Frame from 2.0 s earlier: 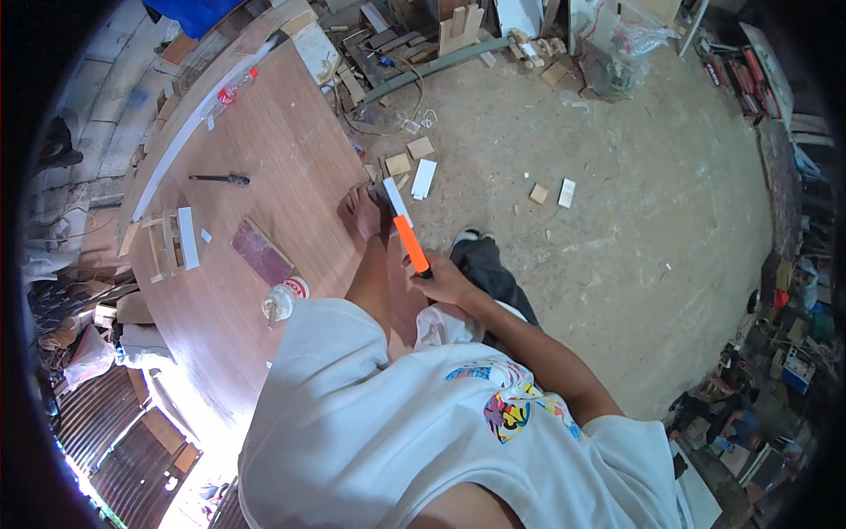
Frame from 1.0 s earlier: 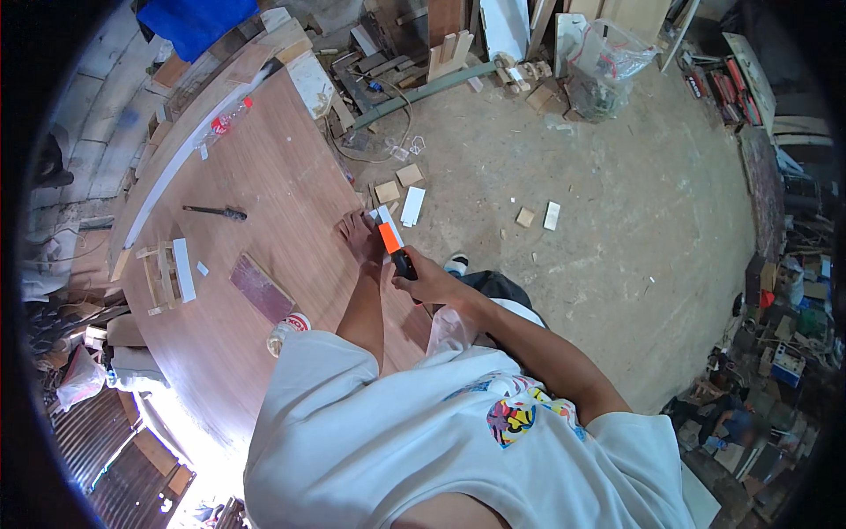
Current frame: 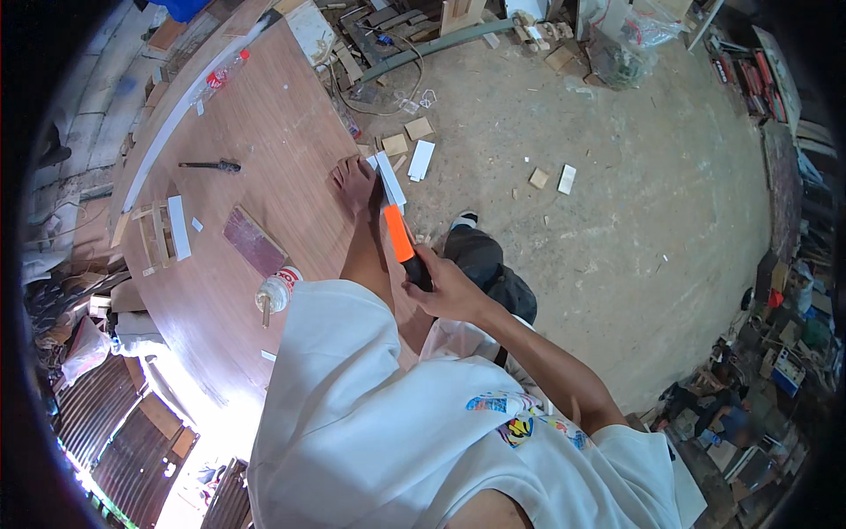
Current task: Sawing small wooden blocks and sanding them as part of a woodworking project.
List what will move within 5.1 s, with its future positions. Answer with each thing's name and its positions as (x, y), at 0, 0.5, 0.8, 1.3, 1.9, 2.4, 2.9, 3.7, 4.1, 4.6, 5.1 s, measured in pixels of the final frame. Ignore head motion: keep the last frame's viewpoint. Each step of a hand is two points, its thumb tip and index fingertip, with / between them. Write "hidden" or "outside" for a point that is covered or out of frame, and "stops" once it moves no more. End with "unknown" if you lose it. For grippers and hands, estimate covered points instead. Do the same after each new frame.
hand saw with orange and black handle: (393, 216) (396, 244) (403, 201) (380, 159) (362, 158) (362, 202) (375, 162) (369, 200) (351, 217) (392, 188) (368, 192)
right hand: (408, 290)/(409, 261) (414, 340)/(411, 293) (414, 277)/(411, 224) (364, 186)/(364, 168) (349, 168)/(365, 178) (342, 169)/(352, 176) (370, 171)/(375, 178) (321, 160)/(339, 177) (293, 169)/(317, 189) (367, 199)/(371, 196) (325, 164)/(339, 165)

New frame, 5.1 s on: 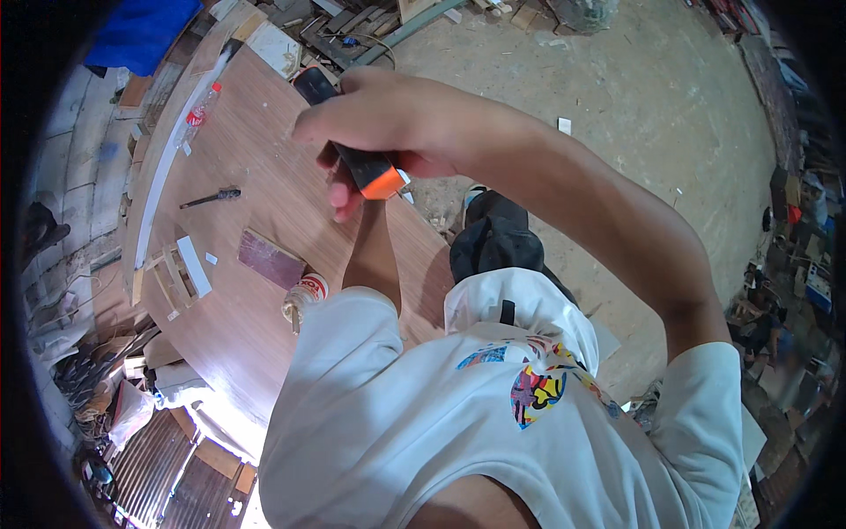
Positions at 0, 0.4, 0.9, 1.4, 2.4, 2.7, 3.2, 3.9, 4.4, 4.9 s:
hand saw with orange and black handle: (365, 163) (372, 153) (365, 132) (357, 151) (377, 193) (360, 142) (357, 140) (367, 143) (382, 153) (373, 154)
right hand: (315, 144)/(330, 146) (364, 166)/(370, 157) (337, 153)/(353, 162) (348, 171)/(357, 180) (340, 160)/(351, 171) (360, 161)/(367, 166) (351, 157)/(363, 167) (364, 160)/(370, 157) (373, 164)/(377, 157) (371, 166)/(377, 162)

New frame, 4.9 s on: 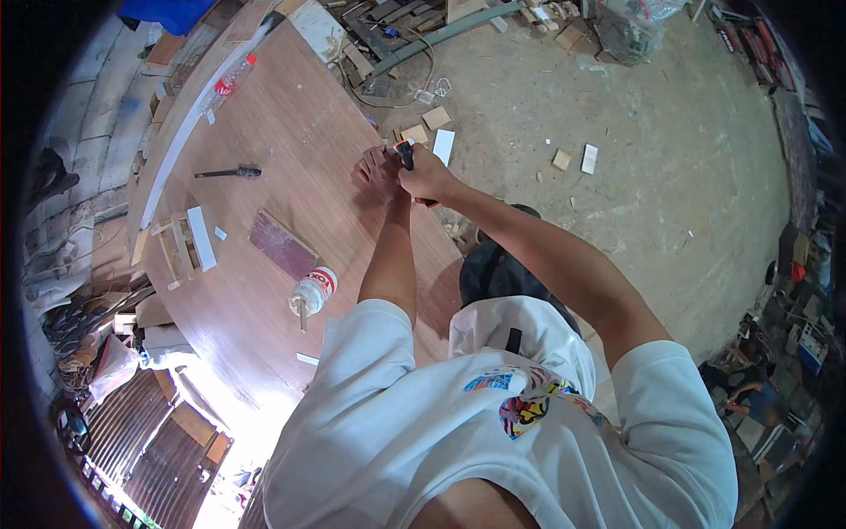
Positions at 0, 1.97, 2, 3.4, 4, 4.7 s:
hand saw with orange and black handle: (406, 159) (408, 175) (408, 173) (554, 201) (450, 198) (444, 208)
left hand: (399, 151)/(389, 148) (381, 151)/(379, 151) (384, 152)/(382, 151) stops
right hand: (402, 171)/(408, 167) (436, 257)/(439, 253) (436, 257)/(439, 251) (548, 252)/(554, 237) (480, 289)/(478, 266) (480, 303)/(475, 279)

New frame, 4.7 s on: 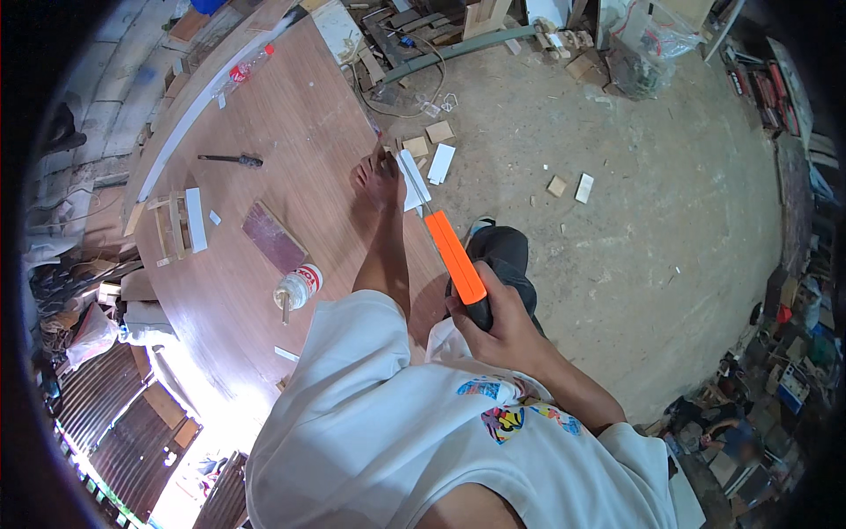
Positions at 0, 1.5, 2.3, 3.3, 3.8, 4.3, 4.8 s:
hand saw with orange and black handle: (434, 220) (418, 162) (402, 178) (395, 153) (401, 168) (419, 151) (406, 146)
small white-faced wooden block: (411, 181) (402, 164) (405, 159) hidden hidden (407, 171) hidden
right hand: (458, 314)/(456, 290) (403, 184)/(407, 184) (400, 178)/(398, 174) (390, 177)/(394, 173) (398, 181)/(396, 179) (410, 184)/(411, 179) (393, 169)/(399, 166)

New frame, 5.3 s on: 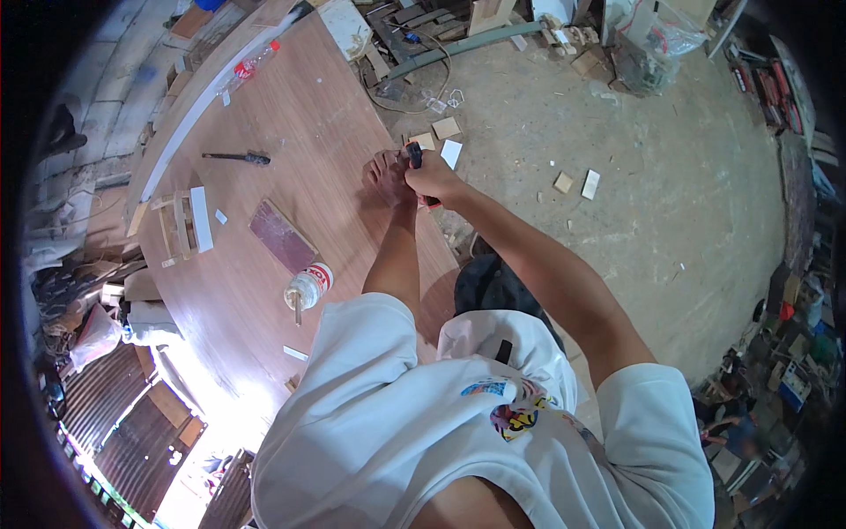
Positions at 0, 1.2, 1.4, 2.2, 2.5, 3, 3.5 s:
hand saw with orange and black handle: (415, 159) (432, 135) (436, 161) (429, 193) (500, 181) (636, 259) (587, 313)
small white-faced wooden block: hidden (422, 189) (417, 173) (422, 176) (415, 173) (410, 176) (417, 134)
left hand: (408, 156)/(399, 157) (406, 154)/(398, 155) (404, 153)/(397, 154) (394, 158)/(391, 151) (389, 155)/(384, 153) (417, 202)/(386, 154) (418, 170)/(404, 115)
right hand: (407, 174)/(410, 178) (416, 158)/(424, 154) (422, 175)/(428, 174) (439, 259)/(444, 258) (513, 276)/(521, 275) (602, 298)/(609, 304) (570, 313)/(572, 315)

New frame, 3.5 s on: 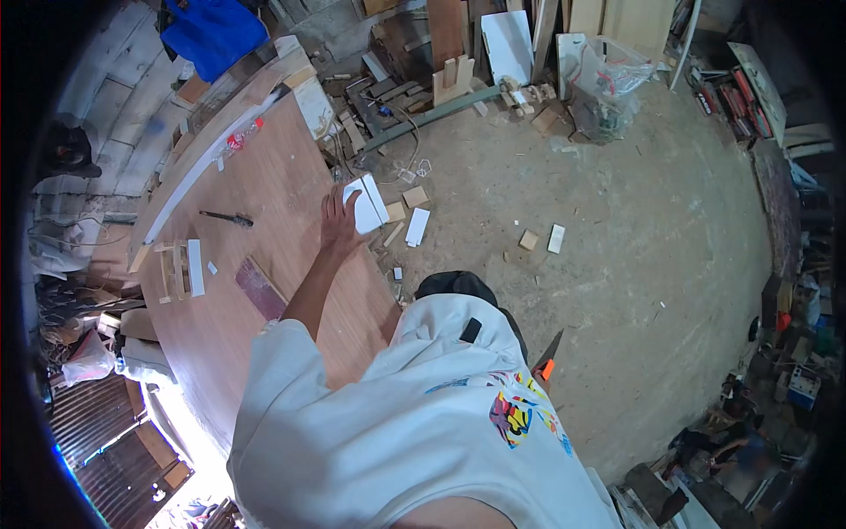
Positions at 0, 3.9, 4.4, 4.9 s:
hand saw with orange and black handle: (549, 360) hidden hidden (533, 333)
small white-faced wooden block: (366, 204) (407, 211) (377, 237) (366, 250)
left hand: (369, 235)/(354, 188) (405, 235)/(386, 205) (384, 263)/(356, 225) (371, 278)/(349, 232)

